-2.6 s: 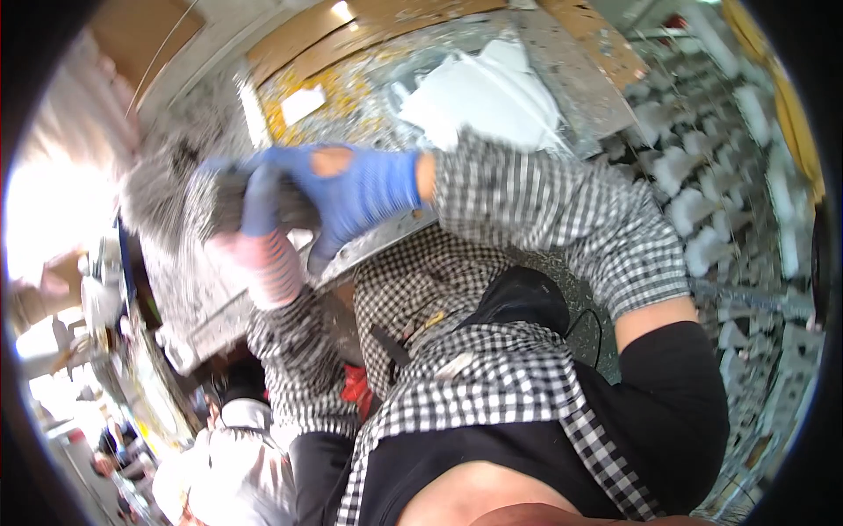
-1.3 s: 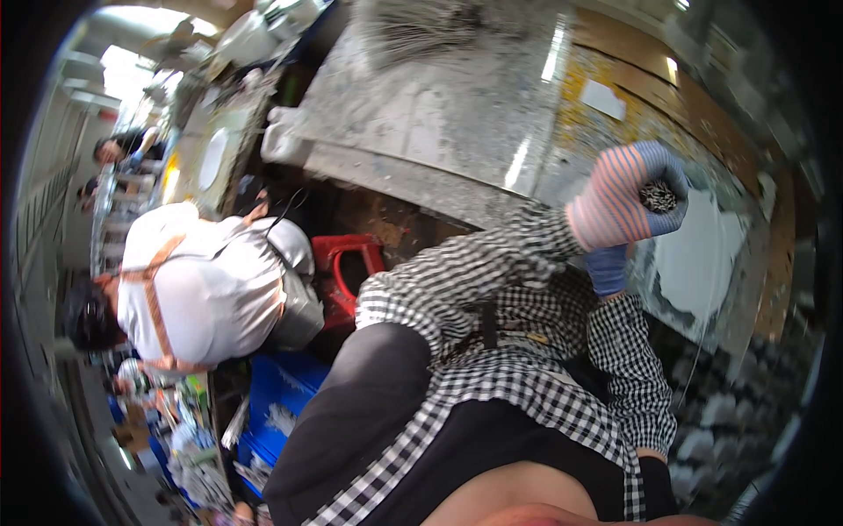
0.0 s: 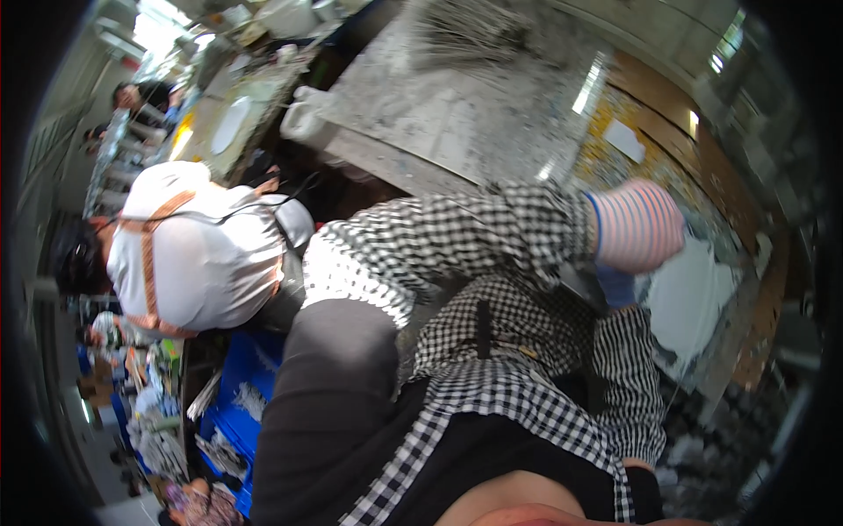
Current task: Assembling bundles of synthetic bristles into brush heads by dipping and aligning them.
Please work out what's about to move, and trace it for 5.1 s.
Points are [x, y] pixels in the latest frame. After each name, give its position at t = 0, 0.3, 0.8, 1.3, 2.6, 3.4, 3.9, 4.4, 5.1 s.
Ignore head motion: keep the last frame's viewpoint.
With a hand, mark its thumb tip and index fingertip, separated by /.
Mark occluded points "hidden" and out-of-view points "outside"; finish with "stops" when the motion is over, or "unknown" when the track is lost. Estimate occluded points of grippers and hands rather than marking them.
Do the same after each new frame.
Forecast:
grey bristle bundle with yellow band: hidden [657, 226] [648, 221] [651, 226] [689, 281] [686, 288] [700, 291] [713, 294] [547, 199]
left hand: [654, 255]/[661, 241] [646, 216]/[669, 209] [638, 229]/[657, 221] [658, 234]/[668, 225] [723, 292]/[722, 282] [726, 300]/[726, 290] [720, 288]/[721, 278] [726, 334]/[779, 278] [561, 219]/[566, 212]
right hand: [590, 237]/[615, 212] [566, 217]/[602, 179] [565, 228]/[603, 192] [579, 218]/[592, 202] [670, 264]/[697, 260] [665, 265]/[690, 258] [657, 260]/[676, 246] [667, 274]/[695, 254] [588, 154]/[587, 142]

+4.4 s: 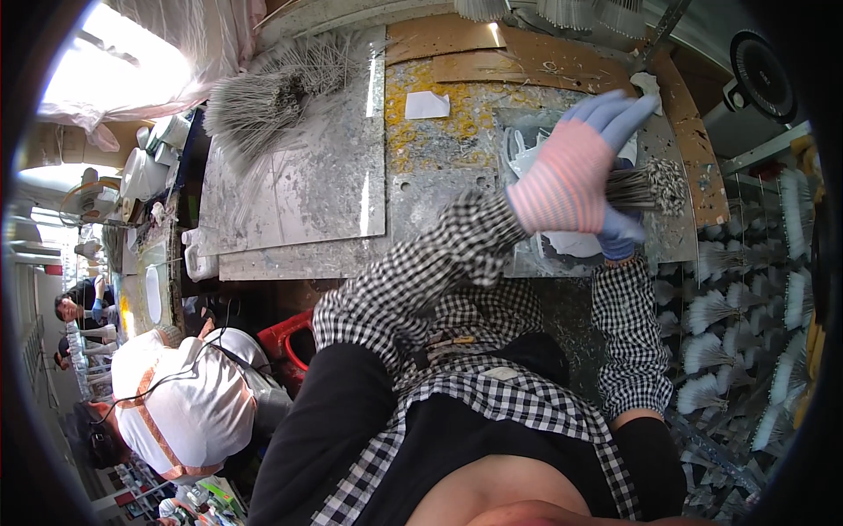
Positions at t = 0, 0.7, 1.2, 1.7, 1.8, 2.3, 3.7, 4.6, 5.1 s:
grey bristle bundle with yellow band: [616, 188] [405, 206] [319, 140] [358, 154] [359, 163] [402, 154] [446, 165] [426, 233] [326, 317]
left hand: [640, 224]/[665, 125] [426, 214]/[428, 206] [360, 143]/[352, 147] [388, 136]/[373, 125] [394, 140]/[377, 131] [408, 174]/[402, 162] [437, 145]/[467, 131] [392, 224]/[434, 200] [310, 322]/[327, 308]
right hand: [571, 195]/[587, 159] [431, 138]/[426, 128] [405, 98]/[402, 96] [398, 156]/[378, 151] [399, 122]/[397, 95] [420, 84]/[405, 93] [649, 204]/[656, 152] [547, 235]/[544, 217] [423, 247]/[422, 241]

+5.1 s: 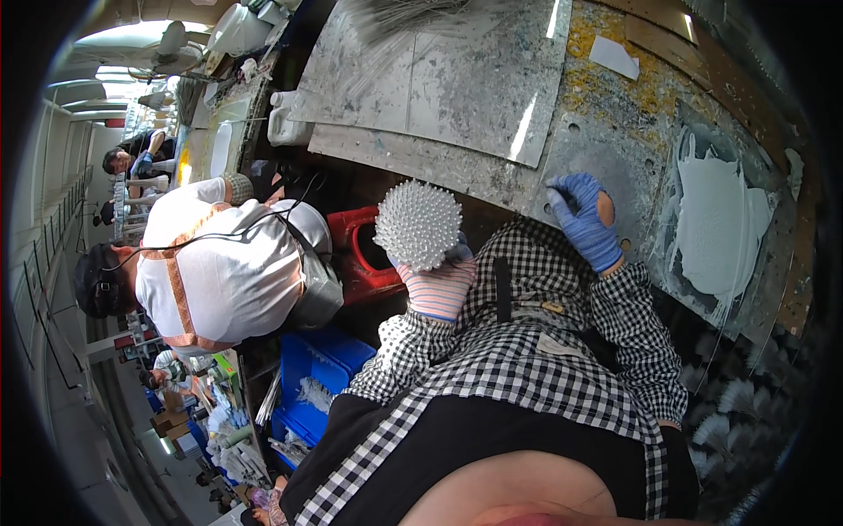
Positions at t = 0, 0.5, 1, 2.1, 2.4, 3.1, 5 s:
grey bristle bundle with yellow band: [420, 229] [429, 232] [417, 224] [651, 67] [742, 152] [723, 213] [405, 220]
left hand: [400, 228]/[425, 219] [395, 239]/[423, 218] [378, 222]/[420, 186] [693, 96]/[664, 63] [759, 186]/[754, 127] [722, 219]/[749, 230] [369, 221]/[385, 187]
right hand: [555, 195]/[555, 187] [555, 195]/[555, 187] [556, 193]/[556, 185] [658, 168]/[665, 157] [709, 199]/[718, 185] [718, 215]/[714, 195] [570, 205]/[570, 197]

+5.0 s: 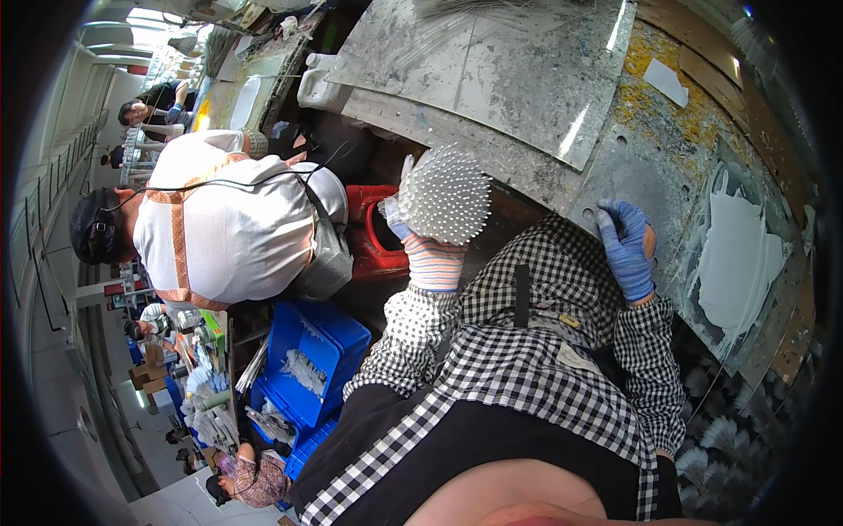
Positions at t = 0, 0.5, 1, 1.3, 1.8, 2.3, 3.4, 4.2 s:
grey bristle bundle with yellow band: [437, 200] [471, 171] [518, 125] [431, 42] outside outside hidden hidden
left hand: [399, 194]/[421, 162] [522, 199]/[513, 162] [484, 86]/[537, 79] [477, 51]/[480, 30] outside outside unknown
right hand: [605, 213]/[605, 205] [605, 210]/[605, 203] [739, 170]/[747, 135] unknown

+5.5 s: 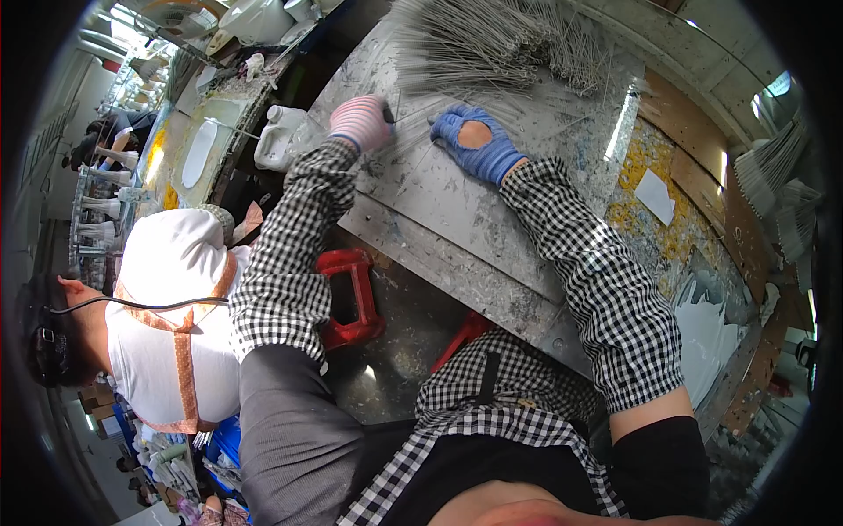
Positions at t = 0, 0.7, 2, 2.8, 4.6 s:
loose bundle of grey wire bristles: hidden hidden [472, 70] [428, 150] [407, 248]
left hand: [390, 125]/[382, 117] [373, 199]/[365, 193] [451, 64]/[480, 15] [432, 156]/[446, 116] [434, 245]/[447, 223]
right hand: [442, 136]/[438, 130] [510, 108]/[497, 101] [487, 50]/[483, 33] [510, 59]/[497, 53] [478, 113]/[466, 108]

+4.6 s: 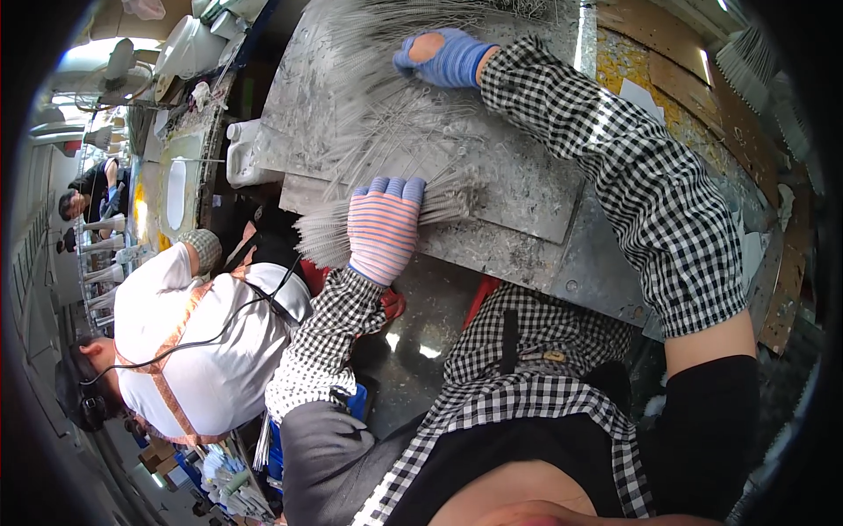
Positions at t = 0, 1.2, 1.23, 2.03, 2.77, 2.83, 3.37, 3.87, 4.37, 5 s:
loose bundle of grey wire bristles: [385, 221] [396, 217] [396, 215] [547, 342] [544, 300] [563, 299] [639, 277] [639, 201] [601, 284] [607, 280]
left hand: [411, 210]/[418, 184] [420, 209]/[430, 188] [421, 208]/[431, 185] [565, 372]/[589, 308] [573, 296]/[578, 230] [602, 305]/[616, 237] [641, 258]/[653, 227] [674, 212]/[676, 185] [583, 279]/[614, 229] [580, 341]/[587, 291]
right hand: [422, 66]/[409, 66] [444, 100]/[430, 85] [462, 103]/[450, 87] [635, 271]/[620, 226] [612, 372]/[602, 373] [617, 358]/[606, 358] [616, 327]/[631, 325] [657, 326]/[762, 205] [596, 259]/[614, 226] [565, 340]/[585, 285]

